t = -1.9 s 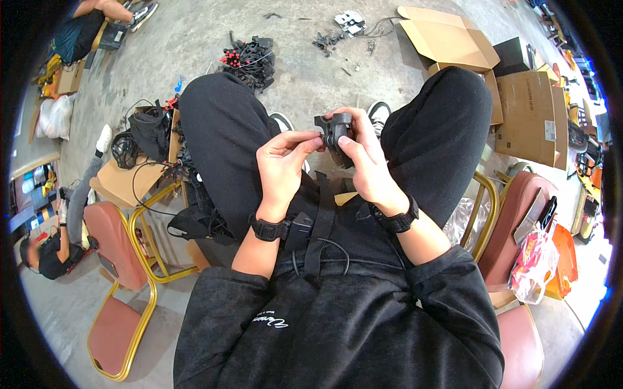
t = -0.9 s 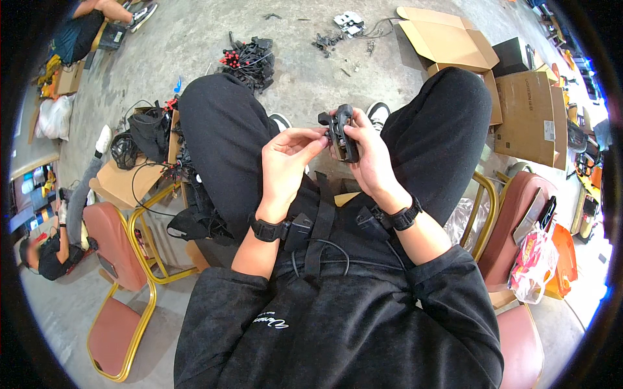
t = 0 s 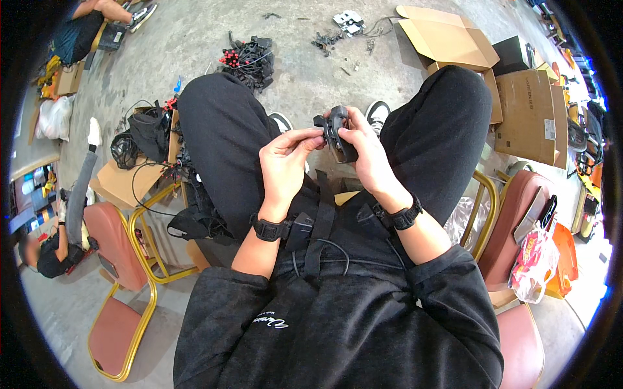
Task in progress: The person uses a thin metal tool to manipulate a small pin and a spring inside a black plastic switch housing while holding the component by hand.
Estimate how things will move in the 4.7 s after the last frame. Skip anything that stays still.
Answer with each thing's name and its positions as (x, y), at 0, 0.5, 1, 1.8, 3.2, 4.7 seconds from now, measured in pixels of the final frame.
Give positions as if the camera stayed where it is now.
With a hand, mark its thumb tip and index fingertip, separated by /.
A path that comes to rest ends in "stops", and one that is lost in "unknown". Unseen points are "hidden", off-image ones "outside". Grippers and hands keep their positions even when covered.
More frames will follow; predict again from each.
black plastic switch housing: (336, 133) (336, 133) (335, 134) (336, 133) (338, 132) (348, 93)
left hand: (318, 139)/(318, 130) (319, 139)/(313, 129) (320, 141)/(313, 133) (320, 146)/(313, 139) (325, 138)/(326, 131) (291, 214)/(290, 214)
right hand: (344, 129)/(328, 114) (346, 125)/(326, 115) (345, 126)/(326, 119) (347, 124)/(332, 121) (350, 128)/(335, 111) (376, 96)/(348, 84)

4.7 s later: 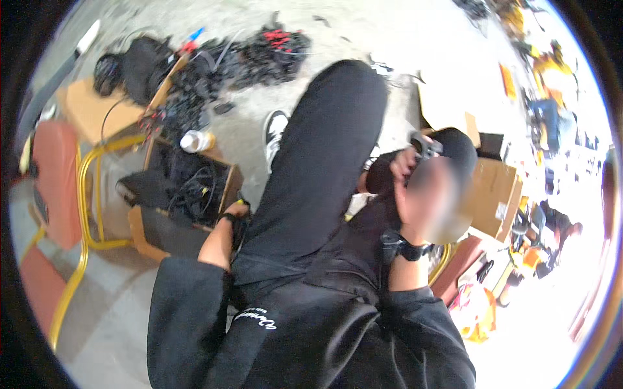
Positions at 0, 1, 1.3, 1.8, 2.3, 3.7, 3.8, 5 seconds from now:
black plastic switch housing: (425, 147) (482, 181) (481, 193) (477, 198) (471, 193) (389, 149) (389, 147) (391, 129)
yellow and green handled pliers: (240, 202) (401, 126) (408, 141) (416, 169) (402, 160) (367, 136) (368, 133) (368, 114)
thin metal hex key: hidden (512, 147) (515, 172) (512, 185) (507, 182) (479, 176) (481, 175) (487, 185)
left hand: (253, 207)/(249, 206) (391, 129)/(426, 100) (408, 141)/(442, 122) (436, 172)/(447, 142) (418, 169)/(429, 144) (413, 149)/(413, 131) (412, 148)/(413, 129) (389, 127)/(401, 106)
right hand: (445, 161)/(428, 141) (496, 194)/(493, 140) (487, 205)/(491, 161) (470, 220)/(481, 182) (465, 215)/(473, 177) (473, 176)/(483, 145) (477, 176)/(482, 146) (478, 197)/(477, 181)

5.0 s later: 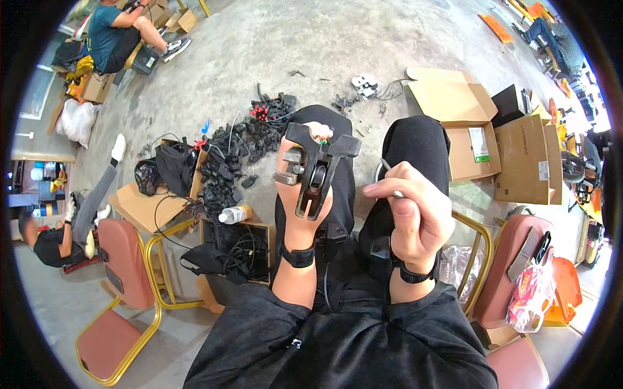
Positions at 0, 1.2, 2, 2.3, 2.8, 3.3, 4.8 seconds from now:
black plastic switch housing: (318, 166) (316, 172) (316, 179) (321, 189) (332, 188) (321, 184) (321, 186)
yellow and green handled pliers: (290, 166) (291, 172) (289, 177) (298, 183) (308, 178) (300, 173) (299, 176)
thin metal hex key: (391, 178) (350, 193) (355, 237) (371, 257) (356, 210) (358, 206) (343, 208)
left hand: (318, 165)/(315, 143) (322, 151)/(316, 138) (321, 144)/(314, 138) (326, 154)/(318, 143) stops
right hand: (384, 197)/(371, 182) (356, 192)/(349, 202) (353, 192)/(342, 222) (363, 200)/(363, 232) (358, 212)/(346, 232) (333, 221)/(336, 205) (350, 203)/(334, 236)

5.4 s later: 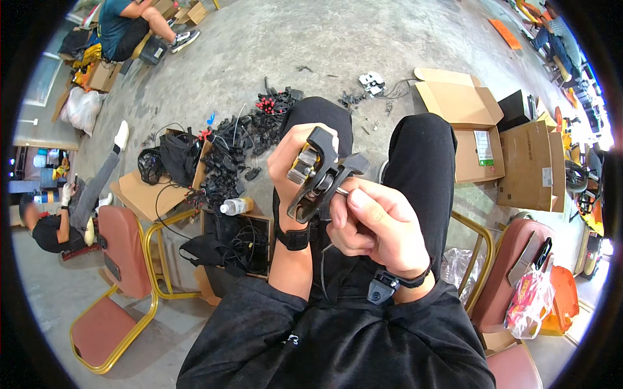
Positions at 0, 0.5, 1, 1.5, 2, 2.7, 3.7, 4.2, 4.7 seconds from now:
black plastic switch housing: (323, 175) (316, 172) (323, 174) (325, 178) (309, 170) (317, 169) (313, 169) (312, 171) (319, 171)
yellow and green handled pliers: (303, 164) (293, 164) (300, 166) (304, 166) (287, 161) (297, 159) (293, 160) (291, 162) (300, 160)
thin metal hex key: (347, 195) (350, 202) (393, 180) (345, 222) (340, 196) (349, 196) (343, 202) (342, 203) (384, 176)
left hand: (332, 146)/(324, 135) (328, 138)/(320, 133) (333, 149)/(324, 139) (332, 147)/(323, 135) (323, 137)/(316, 133) (329, 140)/(320, 132) (329, 141)/(319, 137) (327, 139)/(316, 135) (329, 145)/(321, 136)
right hand: (358, 193)/(340, 226) (327, 207)/(333, 194) (341, 204)/(340, 186) (358, 187)/(349, 222) (339, 208)/(333, 202) (340, 205)/(334, 180) (331, 210)/(330, 193) (332, 213)/(331, 196) (344, 204)/(336, 179)

